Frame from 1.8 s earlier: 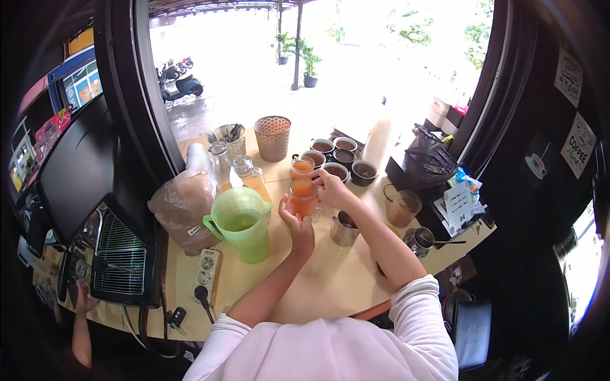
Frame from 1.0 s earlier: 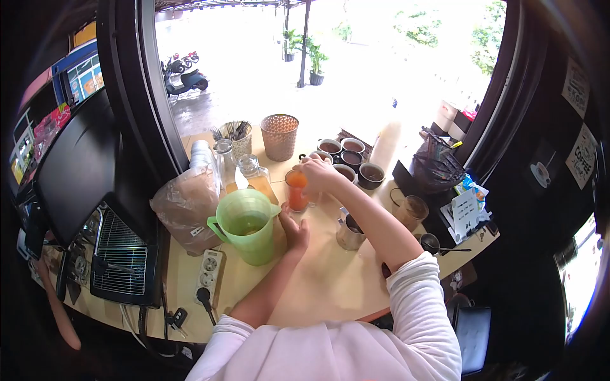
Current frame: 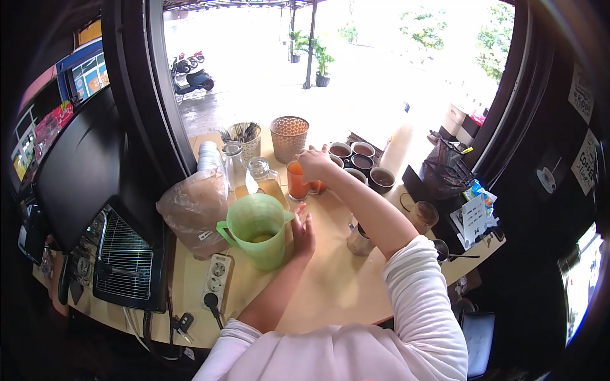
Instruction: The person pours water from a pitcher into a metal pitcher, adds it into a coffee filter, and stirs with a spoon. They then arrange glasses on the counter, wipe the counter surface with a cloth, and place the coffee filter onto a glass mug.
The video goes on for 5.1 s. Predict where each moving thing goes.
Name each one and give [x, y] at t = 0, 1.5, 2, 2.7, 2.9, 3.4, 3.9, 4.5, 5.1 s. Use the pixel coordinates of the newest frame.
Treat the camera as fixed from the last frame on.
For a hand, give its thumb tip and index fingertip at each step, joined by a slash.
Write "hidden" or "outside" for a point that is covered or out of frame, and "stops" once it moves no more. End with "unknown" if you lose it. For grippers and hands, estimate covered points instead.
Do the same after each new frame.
small steel pitcher: [359, 240] [359, 240] [359, 240] [359, 240] [363, 237] [345, 240] [343, 228] [341, 226] [340, 233]
maroon cloth: [416, 283] [416, 283] [416, 283] [416, 284] [409, 279] [384, 264] [386, 252] [362, 292] [417, 290]
left hand: [305, 217]/[300, 206] [310, 217]/[308, 209] [315, 220]/[317, 213] [352, 221]/[357, 209] [347, 224]/[354, 218] [329, 219]/[336, 218] [323, 205]/[329, 203] [319, 202]/[325, 201] [318, 211]/[324, 208]
right hand: [307, 184]/[296, 160] [299, 178]/[299, 157] [378, 213]/[377, 201] [410, 293]/[412, 274] [401, 288]/[404, 269] [375, 271]/[376, 254] [376, 258]/[380, 243] [361, 290]/[349, 289] [416, 293]/[410, 284]

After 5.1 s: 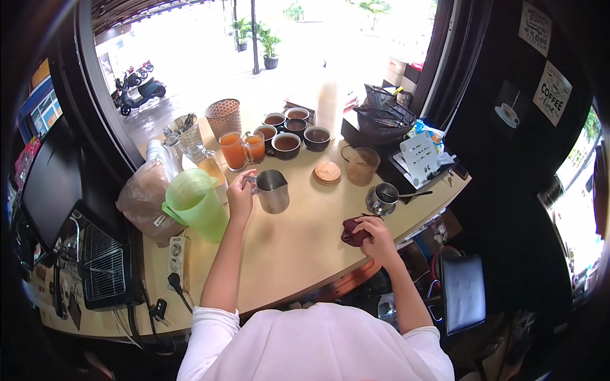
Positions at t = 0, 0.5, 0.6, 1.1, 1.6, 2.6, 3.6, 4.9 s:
maroon cloth: [356, 231] [364, 228] [364, 229] [377, 225] stops
empty clear glass mug: [196, 154] [196, 154] [196, 154] [196, 154] [196, 154] [194, 148] [314, 158] [329, 221]
left hand: [250, 175]/[256, 172] [254, 188]/[260, 185] [254, 190]/[260, 185] [246, 195]/[252, 182] [240, 192]/[246, 185] [241, 191]/[246, 186] [245, 194]/[248, 187] [317, 231]/[319, 214]
right hand: [368, 239]/[358, 231] [375, 238]/[369, 228] [374, 237]/[368, 228] [326, 201]/[326, 198] [216, 155]/[220, 152] [200, 158]/[192, 134] [326, 179]/[351, 145] [326, 244]/[340, 217]

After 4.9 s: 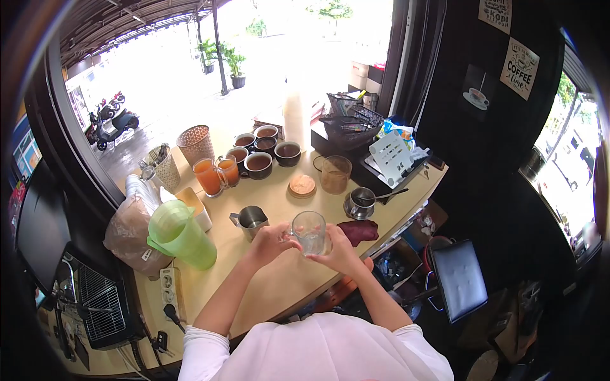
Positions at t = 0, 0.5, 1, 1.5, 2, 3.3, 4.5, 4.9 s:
left hand: [299, 245]/[298, 228] [300, 248]/[299, 229] [304, 248]/[301, 228] [308, 249]/[306, 231] [302, 247]/[296, 224] [315, 255]/[310, 226] stops
right hand: [309, 256]/[319, 228] [309, 259]/[319, 228] [309, 252]/[320, 221] [315, 252]/[324, 221] [343, 236]/[350, 219] [351, 211]/[372, 191] stops

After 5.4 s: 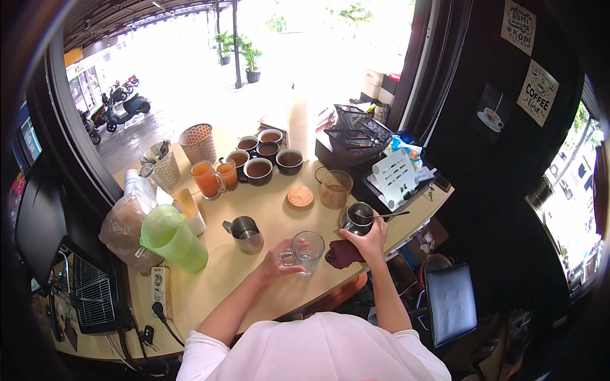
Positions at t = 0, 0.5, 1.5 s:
metal coffee filter with spoon: [357, 218] [323, 222] [307, 240]
right hand: [342, 232]/[369, 210] [310, 251]/[337, 204] [298, 270]/[319, 221]

